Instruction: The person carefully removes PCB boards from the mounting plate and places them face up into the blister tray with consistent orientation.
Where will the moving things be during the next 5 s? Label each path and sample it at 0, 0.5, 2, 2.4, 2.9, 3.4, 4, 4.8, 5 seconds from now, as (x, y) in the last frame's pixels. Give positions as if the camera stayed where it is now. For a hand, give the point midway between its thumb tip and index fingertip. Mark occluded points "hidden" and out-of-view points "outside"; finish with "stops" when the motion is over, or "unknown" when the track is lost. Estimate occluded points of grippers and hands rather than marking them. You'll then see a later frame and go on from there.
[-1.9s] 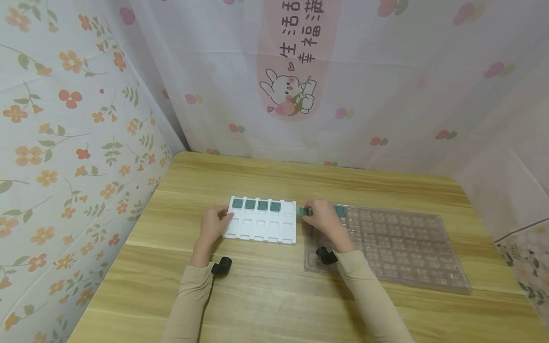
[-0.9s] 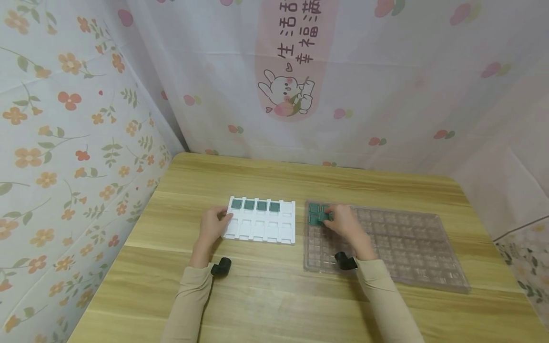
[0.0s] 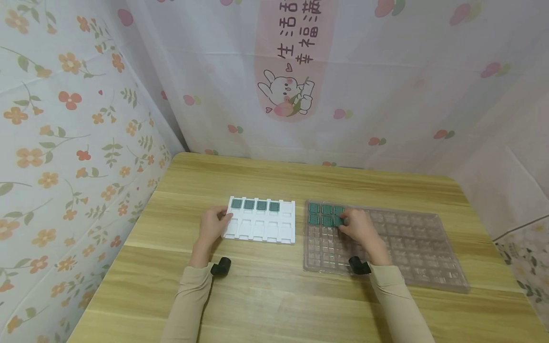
right hand: (344, 224) (345, 222) (333, 220) (326, 219) (318, 217) (308, 212) (295, 210) (285, 208) (283, 208)

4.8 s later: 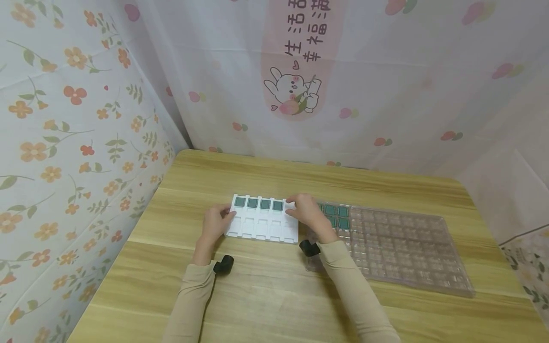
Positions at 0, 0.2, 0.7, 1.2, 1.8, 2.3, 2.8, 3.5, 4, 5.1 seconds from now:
small green square PCB: (278, 206) (278, 206) (278, 206) (277, 205) (278, 205) (279, 205) (283, 206) (288, 207) (296, 209) (311, 218)
right hand: (289, 207) (286, 207) (283, 206) (281, 206) (281, 206) (282, 206) (287, 207) (292, 209) (300, 211) (314, 219)

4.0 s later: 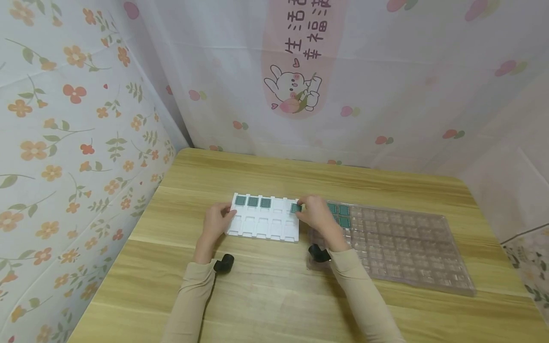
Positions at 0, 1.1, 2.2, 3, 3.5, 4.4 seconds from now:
small green square PCB: (296, 208) (312, 216) (318, 227) stops
right hand: (300, 210) (314, 218) (322, 229) (323, 230) (318, 223) (304, 215)

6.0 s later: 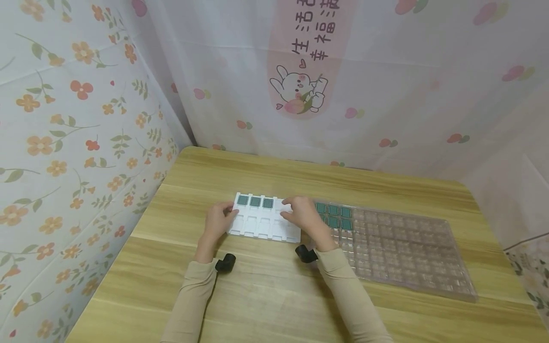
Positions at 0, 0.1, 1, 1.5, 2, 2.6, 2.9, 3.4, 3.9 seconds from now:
right hand: (285, 209) (284, 209) (277, 204) (273, 203) stops

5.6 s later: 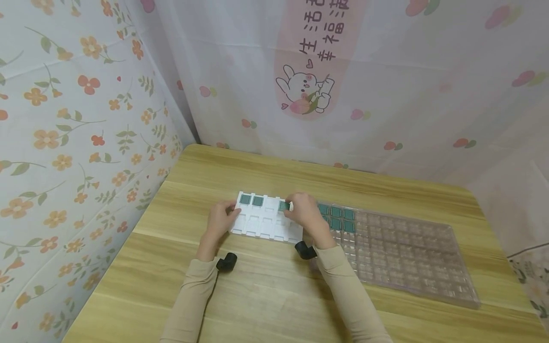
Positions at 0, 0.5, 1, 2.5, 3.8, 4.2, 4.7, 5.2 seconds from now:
small green square PCB: (284, 206) (289, 207) (293, 209) (320, 219) (334, 233) stops
right hand: (288, 208) (293, 209) (298, 210) (324, 220) (341, 234) stops

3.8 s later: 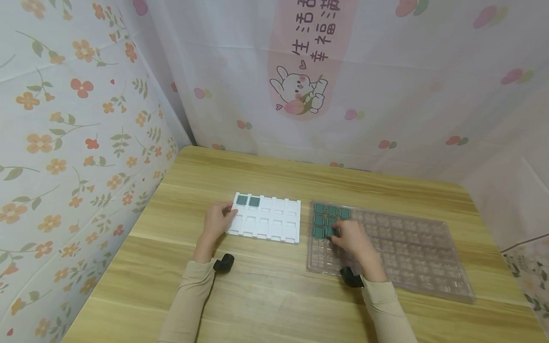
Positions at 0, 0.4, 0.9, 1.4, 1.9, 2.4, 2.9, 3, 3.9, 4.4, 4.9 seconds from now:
right hand: (337, 233) (337, 234) (337, 235) (337, 233) (333, 228) (327, 226) (321, 223) (320, 223) (303, 215) (293, 211) (286, 209)

